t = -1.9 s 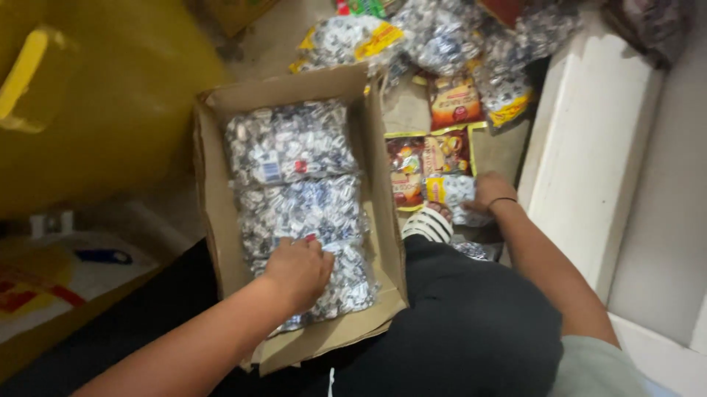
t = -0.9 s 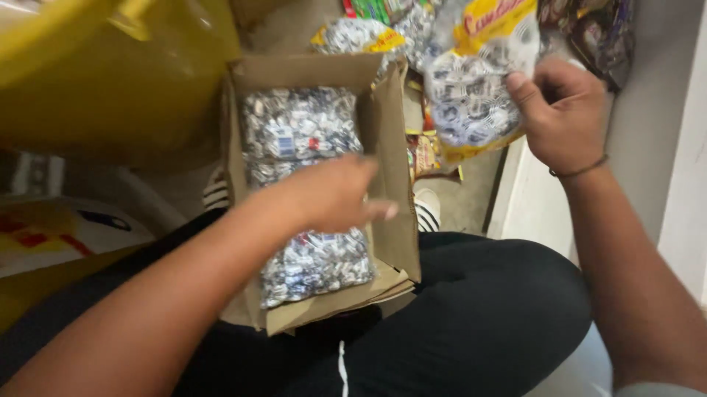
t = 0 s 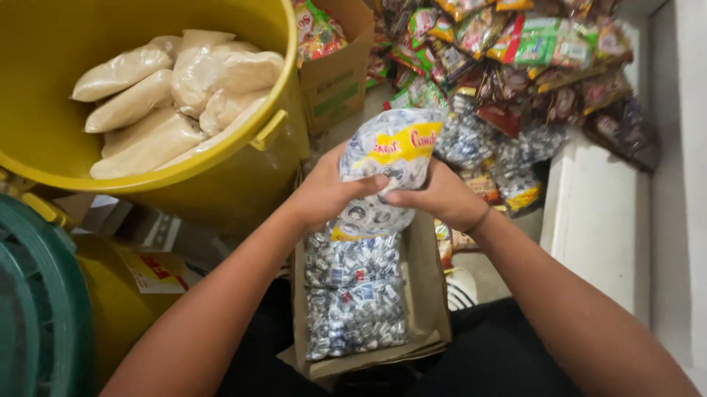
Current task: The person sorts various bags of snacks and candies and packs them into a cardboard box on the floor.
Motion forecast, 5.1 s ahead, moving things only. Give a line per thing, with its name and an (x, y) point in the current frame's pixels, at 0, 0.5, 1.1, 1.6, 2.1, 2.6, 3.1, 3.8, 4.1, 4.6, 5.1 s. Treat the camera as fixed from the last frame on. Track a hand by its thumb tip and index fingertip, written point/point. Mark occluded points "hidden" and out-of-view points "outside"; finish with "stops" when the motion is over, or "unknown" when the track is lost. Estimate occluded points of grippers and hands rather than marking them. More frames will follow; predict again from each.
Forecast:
clear candy bag with yellow ends: (384, 171) (377, 170) (374, 213) (359, 228) (361, 162) (393, 171) (401, 167) (348, 204) (350, 219) (344, 206) (325, 175)
left hand: (383, 179)/(384, 146) (338, 140)/(361, 143) (338, 184)/(362, 191) (361, 216)/(359, 201) (267, 156)/(327, 140) (347, 171)/(353, 163) (360, 172)/(366, 166) (323, 185)/(378, 179) (320, 186)/(379, 174) (301, 168)/(340, 153) (292, 196)/(312, 179)
right hand: (389, 199)/(380, 167) (389, 199)/(383, 170) (393, 260)/(388, 229) (385, 237)/(380, 219) (415, 168)/(391, 154) (430, 172)/(429, 169) (429, 148)/(425, 141) (327, 285)/(329, 211) (345, 223)/(375, 165) (401, 172)/(384, 165) (393, 178)/(349, 177)

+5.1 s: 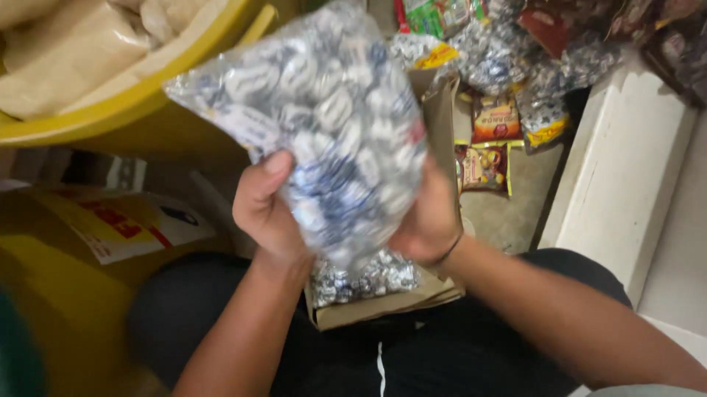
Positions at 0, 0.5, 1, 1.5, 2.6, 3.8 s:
clear candy bag with yellow ends: (326, 132) (392, 100) (357, 122) (351, 147) (345, 149) (343, 179)
clear candy bag with yellow ends: (423, 52) (423, 52) (423, 52) (423, 52) (423, 52) (409, 77)
left hand: (273, 166)/(304, 133) (244, 70)/(341, 50) (323, 126)/(293, 84) (328, 159)/(330, 115) (366, 172)/(347, 120) (281, 66)/(257, 29)
right hand: (425, 137)/(356, 125) (482, 79)/(436, 61) (383, 115)/(387, 102) (374, 131)/(405, 100) (366, 148)/(383, 113) (428, 90)/(423, 105)

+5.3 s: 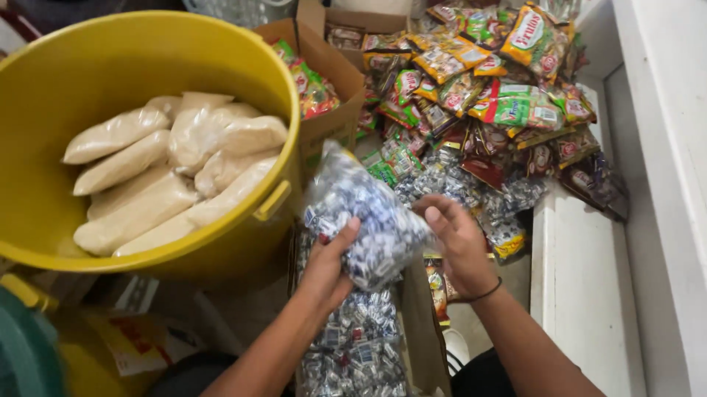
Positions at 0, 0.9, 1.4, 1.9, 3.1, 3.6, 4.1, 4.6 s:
clear candy bag with yellow ends: (362, 221) (392, 226) (366, 243) (375, 233) (348, 299) stops
left hand: (357, 225)/(362, 213) (322, 210)/(357, 207) (336, 234)/(349, 221) (351, 237)/(349, 221) (332, 299)/(316, 282) (324, 304)/(285, 279) (353, 303)/(320, 275) (356, 306)/(322, 275)
right hand: (432, 212)/(422, 203) (447, 212)/(423, 197) (416, 217)/(393, 215) (408, 222)/(405, 215) (364, 293)/(373, 282) (362, 302)/(379, 282) (355, 296)/(390, 283) (359, 299)/(387, 309)

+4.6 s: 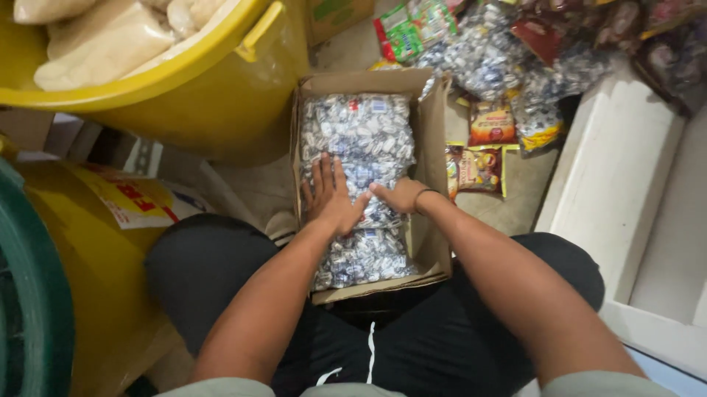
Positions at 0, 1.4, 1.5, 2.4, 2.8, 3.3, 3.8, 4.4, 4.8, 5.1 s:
clear candy bag with yellow ends: (362, 192) (356, 220) stops
clear candy bag with yellow ends: (486, 64) (477, 85) (481, 81) (441, 81) (385, 145) (451, 100) (433, 117) (397, 130) (401, 128) (388, 115)
left hand: (369, 193)/(334, 157) (371, 246)/(376, 237) (383, 263)/(382, 233) (401, 140)/(396, 87) (361, 170)/(378, 122) (402, 166)/(402, 117) (358, 116)/(384, 105) (349, 107)/(363, 104) (351, 110)/(365, 93) (360, 121)/(344, 97)
right hand: (371, 188)/(400, 202) (497, 92)/(507, 101) (503, 83)/(513, 94) (551, 55)/(554, 55) (393, 196)/(386, 107) (482, 89)/(458, 66) (510, 78)/(451, 70) (539, 51)/(454, 67) (485, 90)/(442, 87) (442, 106)/(434, 88)

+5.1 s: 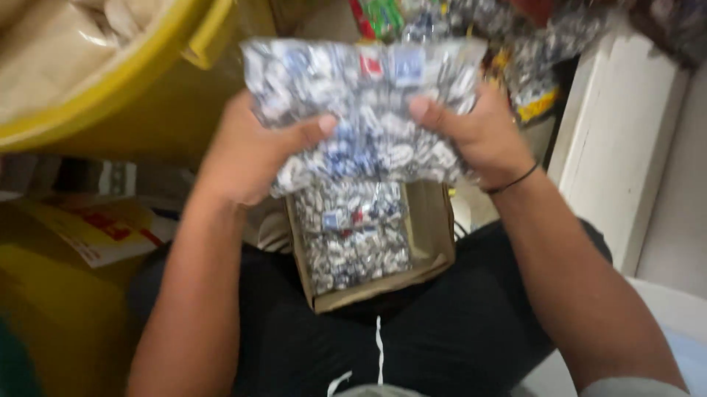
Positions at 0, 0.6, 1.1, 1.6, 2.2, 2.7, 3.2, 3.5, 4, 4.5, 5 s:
clear candy bag with yellow ends: (362, 116) (346, 194) (362, 235) (362, 247) (358, 264) stops
clear candy bag with yellow ends: (429, 50) (429, 50) (429, 50) (429, 50) (429, 50) (429, 50) (430, 63) (468, 58) (404, 173) (381, 132) (392, 172)
left hand: (330, 129)/(311, 102) (335, 206)/(320, 181) (348, 250)/(320, 236) (337, 251)/(344, 216) (347, 236)/(349, 197) (331, 250)/(337, 216) (330, 247)/(327, 231) (367, 214)/(359, 180) (318, 120)/(361, 129) (326, 121)/(336, 101) (393, 111)/(404, 106)
right hand: (418, 106)/(409, 83) (371, 189)/(384, 162) (378, 232)/(389, 202) (385, 246)/(390, 186) (386, 214)/(391, 196) (431, 91)/(432, 100) (422, 94)/(423, 102) (475, 57)/(473, 58) (511, 154)/(508, 140) (459, 150)/(456, 103) (424, 211)/(402, 167)

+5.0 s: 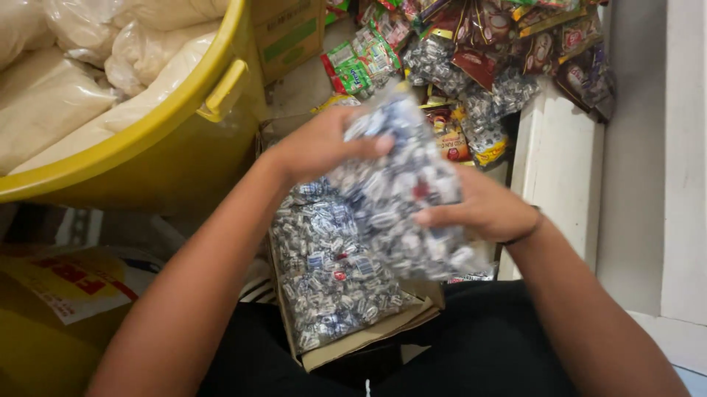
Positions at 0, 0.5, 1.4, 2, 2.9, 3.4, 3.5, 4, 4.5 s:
clear candy bag with yellow ends: (400, 187) (528, 162) (398, 148) (408, 168) (400, 169) (400, 169) (400, 169) (400, 169) hidden
clear candy bag with yellow ends: (494, 109) (494, 109) (494, 109) (494, 109) (494, 109) (466, 143) (468, 136) (474, 122) (383, 165)
left hand: (389, 140)/(397, 136) (375, 194)/(368, 177) (371, 188)/(366, 167) (375, 186)/(370, 166) (354, 220)/(349, 191) unknown
right hand: (423, 225)/(398, 188) (514, 194)/(503, 160) (405, 163)/(403, 139) (411, 159)/(414, 139) (454, 174)/(457, 169) (468, 149)/(469, 149) (476, 136)/(478, 143) (483, 108)/(479, 113) (425, 187)/(413, 154)

